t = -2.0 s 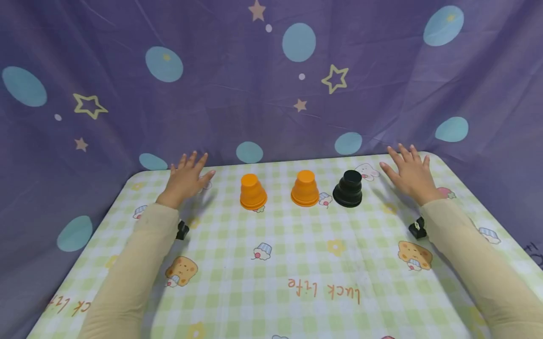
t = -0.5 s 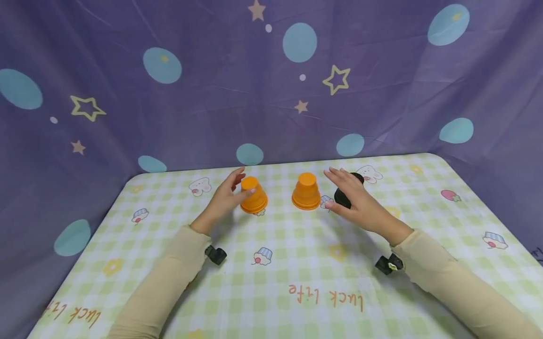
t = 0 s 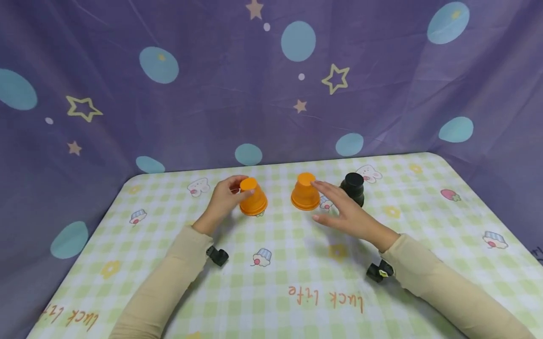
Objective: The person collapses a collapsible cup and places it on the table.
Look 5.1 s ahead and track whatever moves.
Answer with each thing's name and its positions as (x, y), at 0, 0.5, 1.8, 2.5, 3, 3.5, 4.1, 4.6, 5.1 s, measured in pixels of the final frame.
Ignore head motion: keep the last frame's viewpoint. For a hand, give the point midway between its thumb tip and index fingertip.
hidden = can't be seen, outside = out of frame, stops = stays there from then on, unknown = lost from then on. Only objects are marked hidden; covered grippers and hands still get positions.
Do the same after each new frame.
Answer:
orange collapsible cup: (252, 197) (260, 199) (284, 211) (292, 203) (291, 217) (289, 218) (291, 215) stops
left hand: (245, 184) (251, 185) (276, 204) (273, 201) (275, 198) (278, 205) stops
right hand: (306, 199) (298, 205) (288, 202) (296, 191) (292, 202) stops

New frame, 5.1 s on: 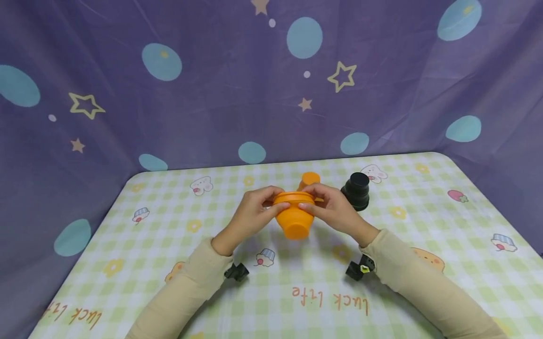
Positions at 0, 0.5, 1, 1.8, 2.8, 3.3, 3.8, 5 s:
right hand: (293, 201) (289, 202) (289, 207) (299, 193) (288, 208) (288, 211) (294, 199) (289, 209)

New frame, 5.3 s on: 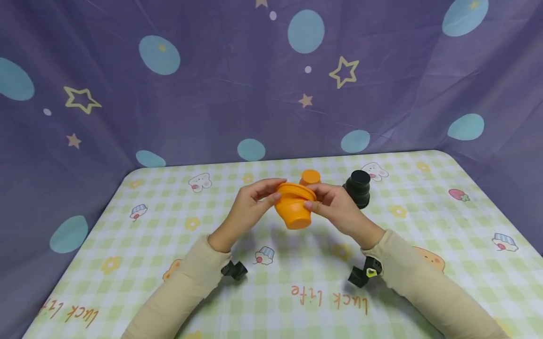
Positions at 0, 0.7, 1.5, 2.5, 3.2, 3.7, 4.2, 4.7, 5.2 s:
left hand: (278, 188) (280, 190) (288, 199) (282, 190) (280, 194) (280, 195) (285, 200) stops

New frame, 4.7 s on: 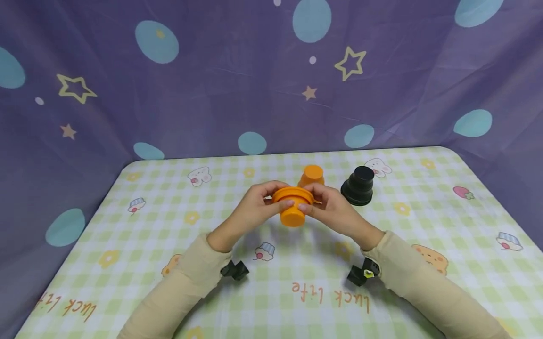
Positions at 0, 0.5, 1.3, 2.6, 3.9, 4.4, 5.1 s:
right hand: (291, 203) (291, 204) (292, 203) (300, 192) (290, 204) (292, 202) (293, 197)

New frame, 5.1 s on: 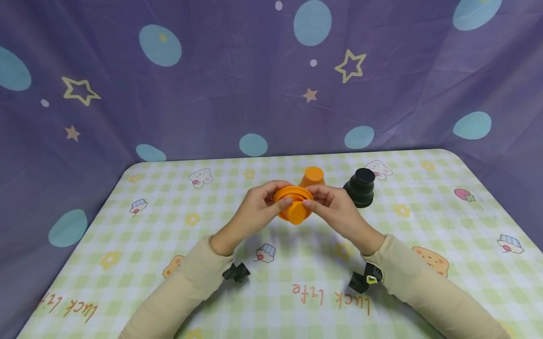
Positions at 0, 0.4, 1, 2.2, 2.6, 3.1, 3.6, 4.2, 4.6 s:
right hand: (294, 198) (293, 199) (291, 209) (295, 197) (295, 201) (296, 196) (304, 189) (293, 198) (295, 194)

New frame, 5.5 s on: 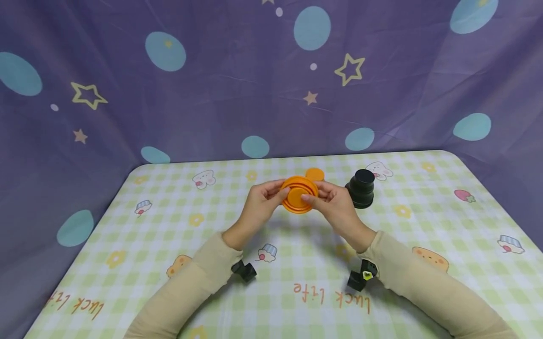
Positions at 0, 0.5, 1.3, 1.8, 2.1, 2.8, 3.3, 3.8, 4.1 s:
orange collapsible cup: (299, 195) (300, 199) (294, 200) (297, 195) (297, 194) (294, 199) (281, 194) (271, 185) (269, 186)
left hand: (285, 186) (285, 195) (281, 201) (279, 194) (279, 192) (282, 197) (270, 192) (260, 183) (258, 184)
right hand: (296, 190) (298, 195) (296, 194) (294, 191) (294, 192) (292, 198) (299, 196) (314, 184) (313, 184)

